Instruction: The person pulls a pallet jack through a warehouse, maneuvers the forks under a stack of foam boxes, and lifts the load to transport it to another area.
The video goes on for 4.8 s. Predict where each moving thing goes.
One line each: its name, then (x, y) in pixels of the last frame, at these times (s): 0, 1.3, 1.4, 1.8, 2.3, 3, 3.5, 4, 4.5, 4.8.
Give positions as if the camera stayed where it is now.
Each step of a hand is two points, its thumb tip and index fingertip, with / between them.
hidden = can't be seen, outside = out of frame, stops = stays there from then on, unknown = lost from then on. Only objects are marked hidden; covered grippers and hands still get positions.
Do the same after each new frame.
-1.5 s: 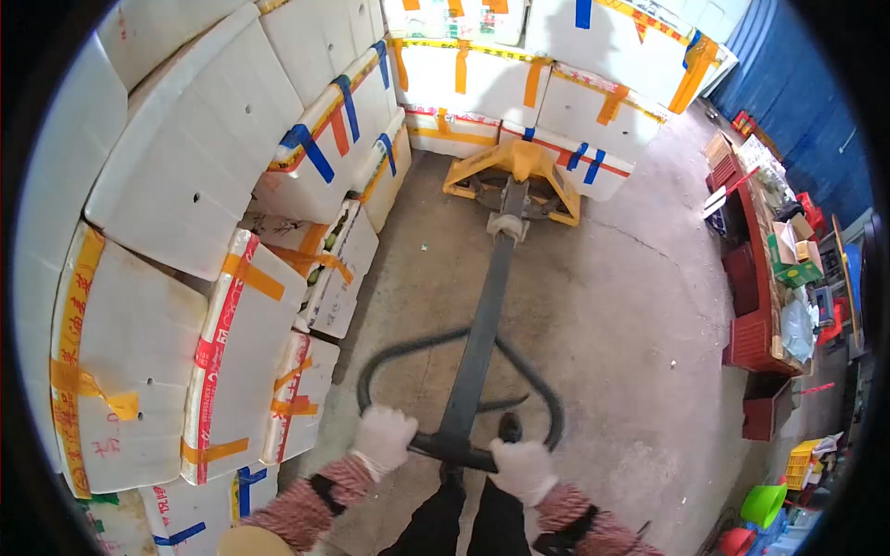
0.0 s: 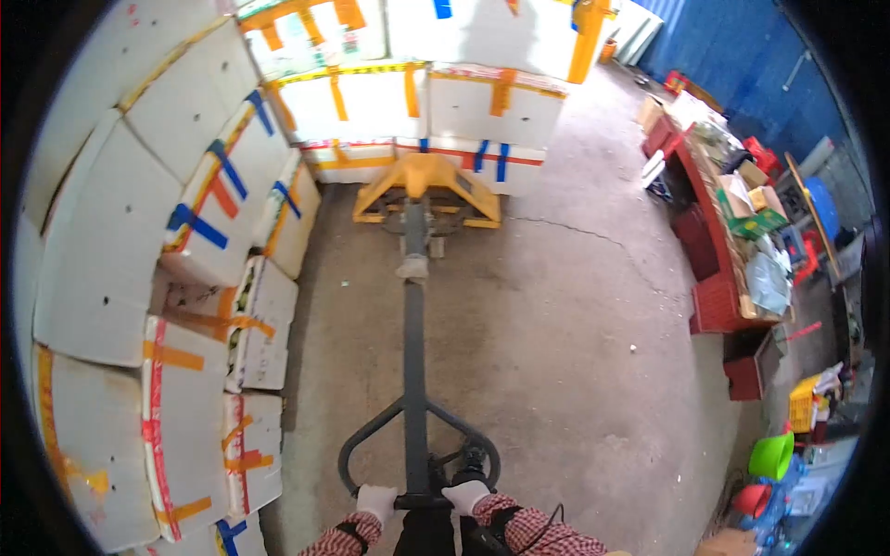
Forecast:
yellow pallet jack with black handle: (416, 285) (452, 289) (438, 295) (436, 315) (619, 375) (714, 337) (733, 331) (641, 435) (678, 522) outside
stack of taped white foam boxes: (424, 76) (424, 76) (424, 76) (424, 76) (707, 61) (762, 72) (765, 78) (721, 356) (779, 524) hidden
left hand: (391, 506)/(389, 503) (385, 494)/(380, 477) (413, 512)/(406, 504) (445, 511)/(440, 505) (623, 461)/(612, 451) (718, 409)/(706, 404) (736, 417)/(724, 411) (693, 417)/(681, 417) (732, 467)/(723, 465) (731, 555)/(724, 554)
right hand: (454, 509)/(453, 499) (507, 489)/(509, 456) (498, 510)/(501, 487) (506, 502)/(506, 489) (664, 417)/(654, 401) (737, 360)/(726, 347) (752, 360)/(740, 351) (724, 379)/(712, 364) (754, 470)/(750, 457) (769, 518)/(770, 505)

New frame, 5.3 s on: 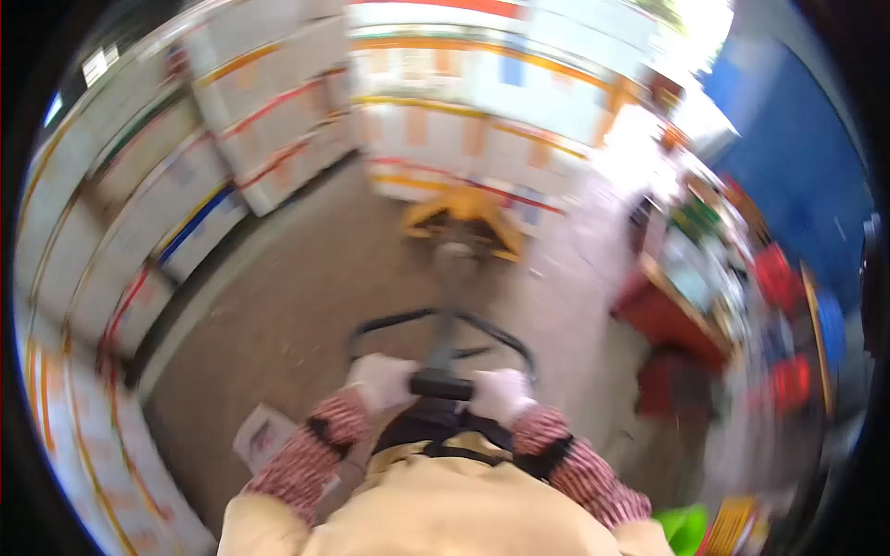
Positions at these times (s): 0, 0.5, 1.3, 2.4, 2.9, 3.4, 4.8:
yellow pallet jack with black handle: (452, 278) (445, 335) (271, 326) outside (475, 313) (365, 131) (377, 178)
stack of taped white foam boxes: (489, 97) (499, 123) (391, 126) (595, 197) (509, 107) (490, 115) (423, 91)
left hand: (404, 386)/(409, 377) (286, 416)/(293, 398) (170, 390)/(175, 381) outside (305, 107)/(293, 93) (430, 70)/(430, 50) (473, 65)/(479, 43)
right hand: (475, 397)/(478, 390) (356, 442)/(357, 434) (190, 454)/(222, 437) outside (615, 207)/(641, 190) (415, 258)/(466, 256) (471, 216)/(505, 211)

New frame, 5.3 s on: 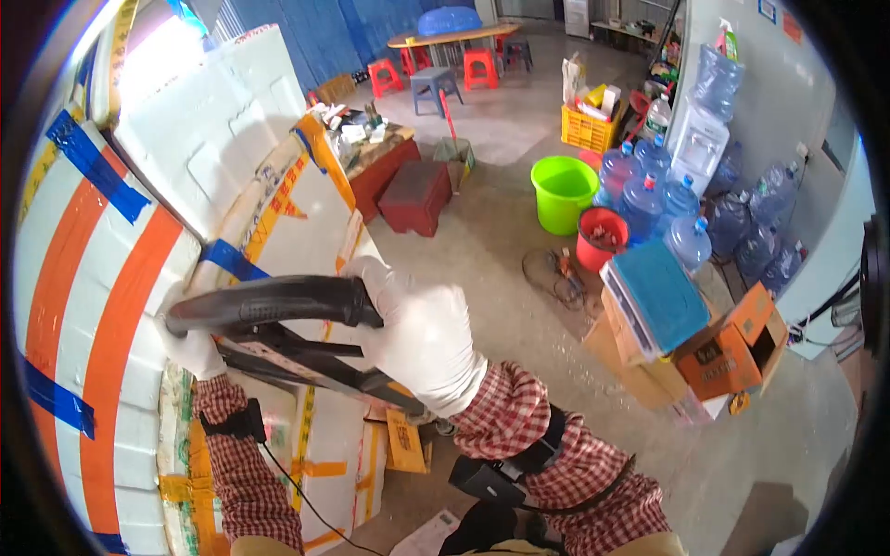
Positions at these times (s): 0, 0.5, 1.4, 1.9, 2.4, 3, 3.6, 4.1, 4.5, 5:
yellow pallet jack with black handle: (341, 378) (317, 320) (315, 196) (361, 168) (424, 110) (508, 116) (585, 151) (507, 184) (468, 167) (442, 100)
stack of taped white foam boxes: (202, 264) (167, 224) (244, 144) (246, 132) (347, 85) (457, 77) (511, 87) (370, 140) (327, 150) (325, 76)
left hand: (191, 303)/(174, 289) (186, 294)/(169, 285) (201, 259)/(193, 256) (288, 225)/(246, 215) (484, 123)/(479, 120) (554, 131)/(550, 125) (662, 215)/(664, 209) (657, 215)/(660, 220) (624, 162)/(620, 159) (546, 86)/(544, 82)
right hand: (358, 307)/(366, 289) (369, 244)/(345, 211) (357, 126)/(354, 117) (321, 125)/(313, 121) (411, 102)/(408, 99) (479, 108)/(480, 106) (609, 121)/(598, 134) (595, 111)/(589, 130) (545, 84)/(541, 102) (477, 75)/(471, 80)

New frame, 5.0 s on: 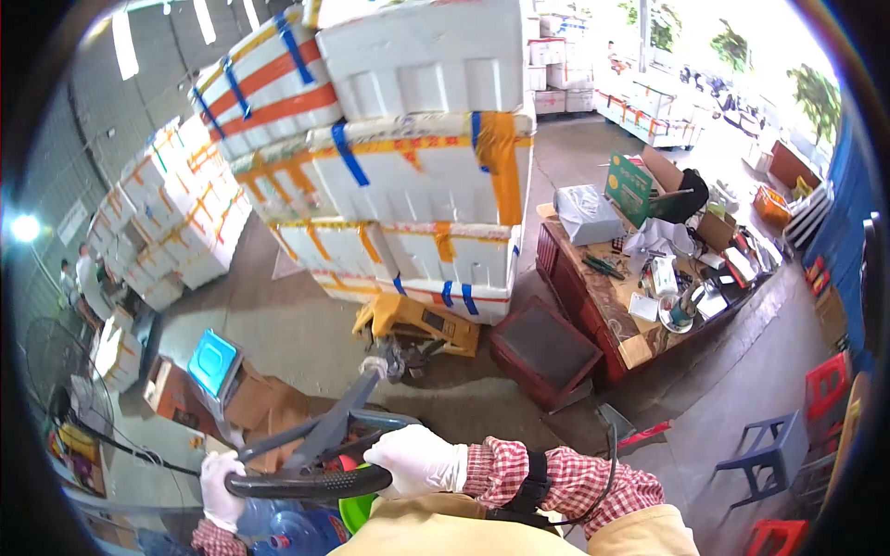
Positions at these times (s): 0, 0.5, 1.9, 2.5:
yellow pallet jack with black handle: (367, 382) (324, 289) (258, 208) (296, 220)
stack of taped white foam boxes: (382, 167) (377, 128) (267, 174) (306, 172)
left hand: (240, 476)/(238, 476) (196, 292)/(188, 284) (272, 149)/(265, 147) (298, 144)/(293, 141)
right hand: (384, 489)/(383, 470) (353, 232)/(354, 212) (282, 194)/(292, 183) (320, 191)/(327, 178)

